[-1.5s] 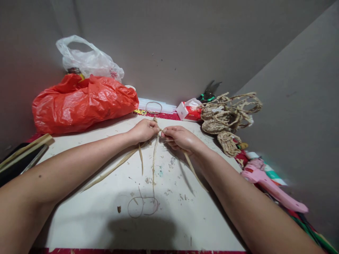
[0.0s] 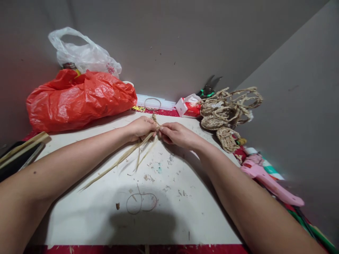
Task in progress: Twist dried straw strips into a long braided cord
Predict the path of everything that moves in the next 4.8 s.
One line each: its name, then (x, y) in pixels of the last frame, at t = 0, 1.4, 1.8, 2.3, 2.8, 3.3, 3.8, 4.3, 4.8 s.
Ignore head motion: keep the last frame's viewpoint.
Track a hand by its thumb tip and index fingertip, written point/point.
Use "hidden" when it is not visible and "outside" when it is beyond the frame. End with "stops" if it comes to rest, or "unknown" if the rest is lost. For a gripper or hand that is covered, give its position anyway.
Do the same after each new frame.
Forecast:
left hand: (159, 130)/(158, 133) (159, 133)/(155, 134) (160, 142)/(159, 143) (159, 126)/(159, 131) (162, 133)/(162, 135) (161, 132)/(159, 134) (160, 129)/(160, 133) (151, 127)/(153, 124) (157, 121)/(156, 124)

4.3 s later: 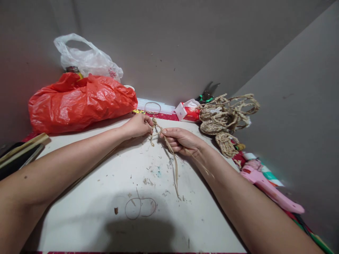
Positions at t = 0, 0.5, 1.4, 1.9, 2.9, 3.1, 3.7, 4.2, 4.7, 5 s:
dried straw strip: hidden hidden (131, 156) (138, 160) (135, 162) (135, 162) (135, 162) (135, 162) (146, 152) (137, 154)
left hand: (151, 131)/(153, 128) (157, 124)/(156, 128) (157, 144)/(157, 141) (172, 141)/(162, 137) (161, 137)/(159, 140) (162, 135)/(159, 139) (166, 128)/(154, 132) (154, 131)/(158, 127) (150, 151)/(150, 152) (158, 133)/(154, 132)

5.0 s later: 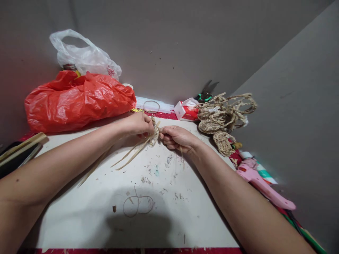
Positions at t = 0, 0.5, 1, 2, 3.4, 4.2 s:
dried straw strip: (135, 153) (139, 158) (137, 153) (139, 160) (180, 157) (178, 160)
left hand: (155, 132)/(152, 131) (159, 139)/(157, 133) (160, 137)/(157, 139) (159, 133)/(152, 134) (159, 131)/(159, 133) (156, 130)/(157, 137)

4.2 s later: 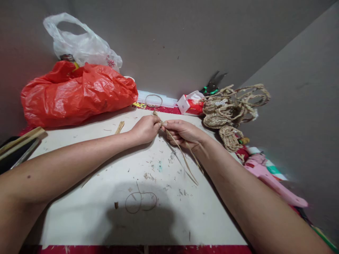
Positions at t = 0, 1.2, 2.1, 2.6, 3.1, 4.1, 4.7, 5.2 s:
left hand: (159, 125)/(160, 132) (161, 128)/(159, 132) (163, 127)/(159, 128) (157, 131)/(154, 135) unknown
right hand: (162, 126)/(165, 130) (168, 129)/(168, 137) (162, 122)/(164, 131) (159, 130)/(167, 134) (160, 132)/(172, 134) (162, 132)/(163, 139) (158, 139)/(159, 147) (167, 119)/(167, 129)

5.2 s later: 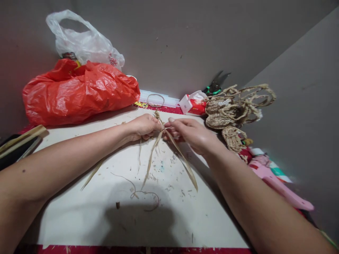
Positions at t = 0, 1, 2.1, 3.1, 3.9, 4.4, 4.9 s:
braided straw cord: (162, 126) (159, 122) (155, 129) (151, 132) (149, 130) (151, 130) (153, 130)
left hand: (165, 129)/(160, 131) (159, 139)/(159, 139) (160, 129)/(155, 134) (152, 133)/(148, 137) (153, 130)/(152, 132) (155, 134)/(152, 137) (153, 134)/(149, 140)
right hand: (170, 118)/(170, 128) (162, 129)/(173, 135) (157, 131)/(158, 133) (156, 134)/(158, 140) (161, 122)/(163, 133) (151, 130)/(160, 138) (154, 133)/(158, 137)

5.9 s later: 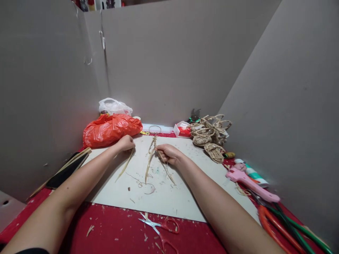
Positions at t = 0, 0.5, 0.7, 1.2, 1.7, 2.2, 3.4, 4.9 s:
dried straw strip: (126, 165) (147, 169) (148, 169) (170, 173) (164, 170) (165, 171) (168, 166) (163, 163)
left hand: (136, 148)/(135, 148) (154, 153)/(154, 152) (153, 151)/(152, 152) (156, 149)/(153, 152) (154, 151)/(151, 150) (154, 150)/(151, 151) (148, 137)/(148, 138) (158, 143)/(156, 146)

